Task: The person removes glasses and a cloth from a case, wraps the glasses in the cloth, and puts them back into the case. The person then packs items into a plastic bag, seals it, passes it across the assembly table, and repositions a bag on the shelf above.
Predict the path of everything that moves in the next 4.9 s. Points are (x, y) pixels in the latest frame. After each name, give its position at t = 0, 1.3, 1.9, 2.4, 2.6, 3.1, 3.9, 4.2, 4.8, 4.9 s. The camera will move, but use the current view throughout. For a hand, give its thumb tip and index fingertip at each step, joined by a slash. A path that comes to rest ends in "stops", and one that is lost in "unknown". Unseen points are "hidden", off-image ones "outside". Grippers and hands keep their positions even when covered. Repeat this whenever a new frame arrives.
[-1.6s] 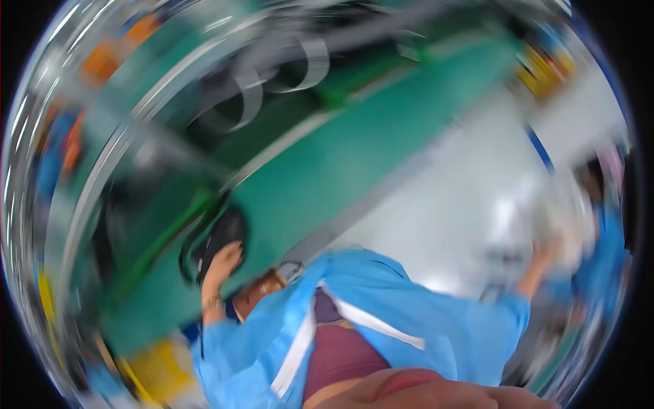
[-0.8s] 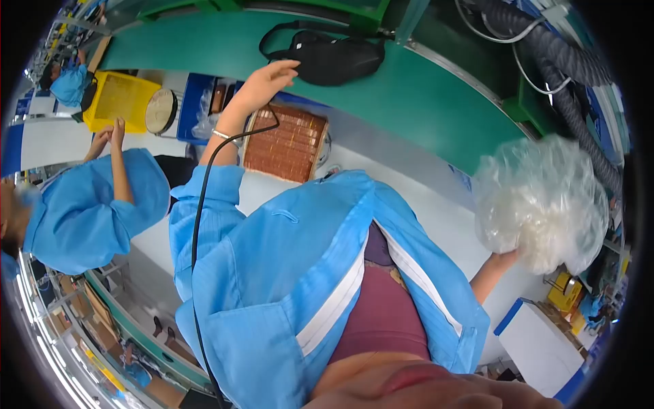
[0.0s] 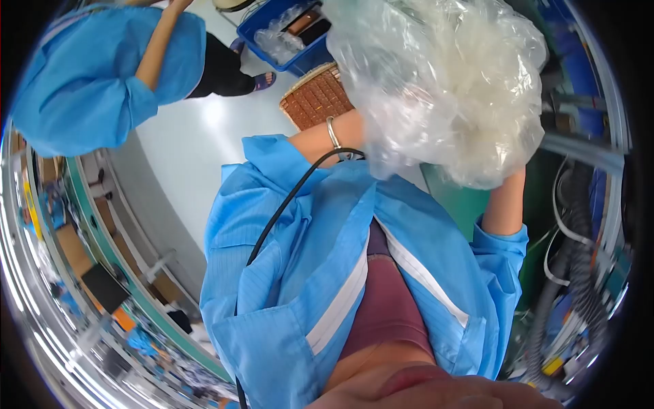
large crumpled clear plastic bag: (441, 87) (239, 36) (257, 14) (271, 33) (279, 39) (272, 46) (272, 25) stops
black foam-lined box with brown case: (309, 24) (309, 24) (326, 33) (314, 21) (315, 18) (306, 19) (305, 22) (312, 20) stops
left hand: (439, 127)/(449, 91) (230, 48)/(229, 28) (256, 17)/(248, 8) (266, 33)/(263, 27) (272, 40)/(270, 36) (261, 47)/(260, 43) (260, 36)/(261, 31) (271, 34)/(271, 13) (272, 22)/(274, 13) (274, 11)/(278, 1)
right hand: (484, 106)/(485, 85) (244, 35)/(244, 35) (316, 52)/(322, 56) (323, 25)/(326, 30) (328, 22)/(333, 24) (327, 21)/(332, 21) (332, 21)/(334, 22) stops

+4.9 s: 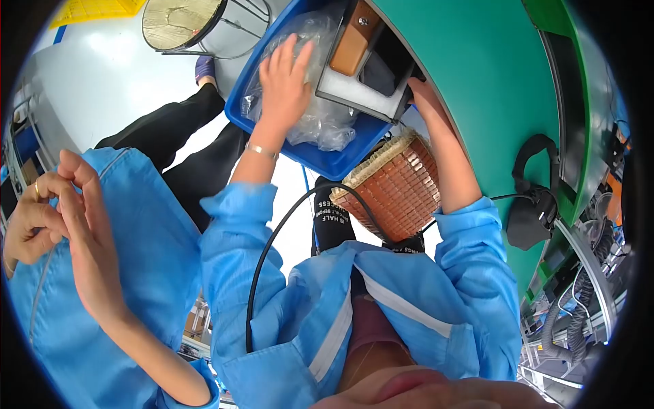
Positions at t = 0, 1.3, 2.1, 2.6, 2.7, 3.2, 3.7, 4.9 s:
large crumpled clear plastic bag: (305, 97) (309, 122) (360, 107) stops
black foam-lined box with brown case: (369, 61) (346, 71) (382, 78) stops
left hand: (305, 74)/(310, 49) (323, 97)/(327, 87) (380, 146)/(386, 130) (500, 68)/(499, 40) (504, 65)/(503, 38) (515, 64)/(510, 38) (516, 66)/(514, 39) unknown
right hand: (409, 81)/(412, 75) (374, 75)/(375, 76) (434, 218)/(424, 192) (545, 277)/(551, 259) (571, 256)/(577, 239) unknown

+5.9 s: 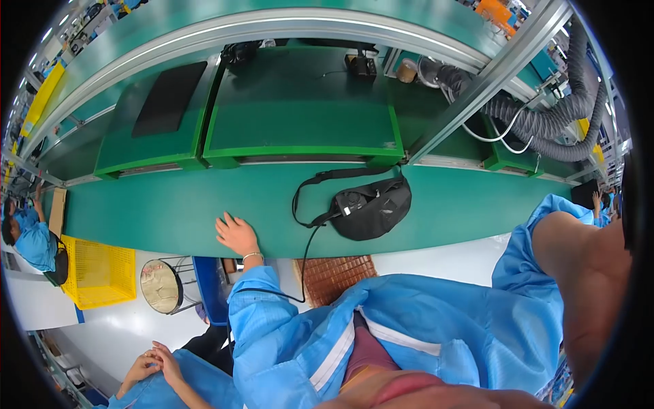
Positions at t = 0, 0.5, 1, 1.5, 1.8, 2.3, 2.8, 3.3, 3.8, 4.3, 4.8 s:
left hand: (235, 220)/(224, 214) (235, 219)/(224, 214) (235, 218)/(224, 213) (233, 217)/(223, 211) (233, 217)/(223, 212) (243, 219)/(227, 213) (265, 237)/(247, 224) (265, 238)/(246, 224) unknown

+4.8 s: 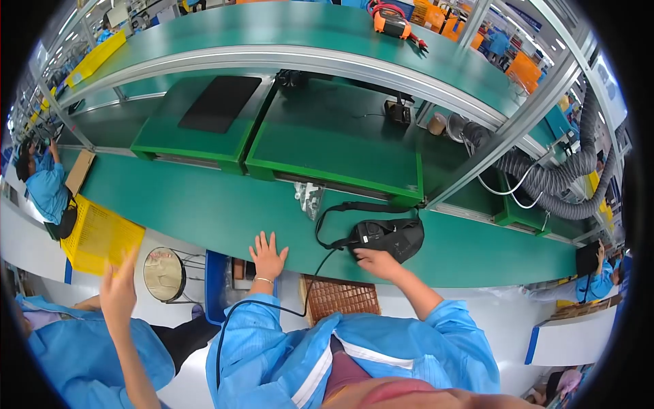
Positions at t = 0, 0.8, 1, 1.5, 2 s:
right hand: (361, 265)/(357, 251) (438, 302)/(434, 298) outside unknown

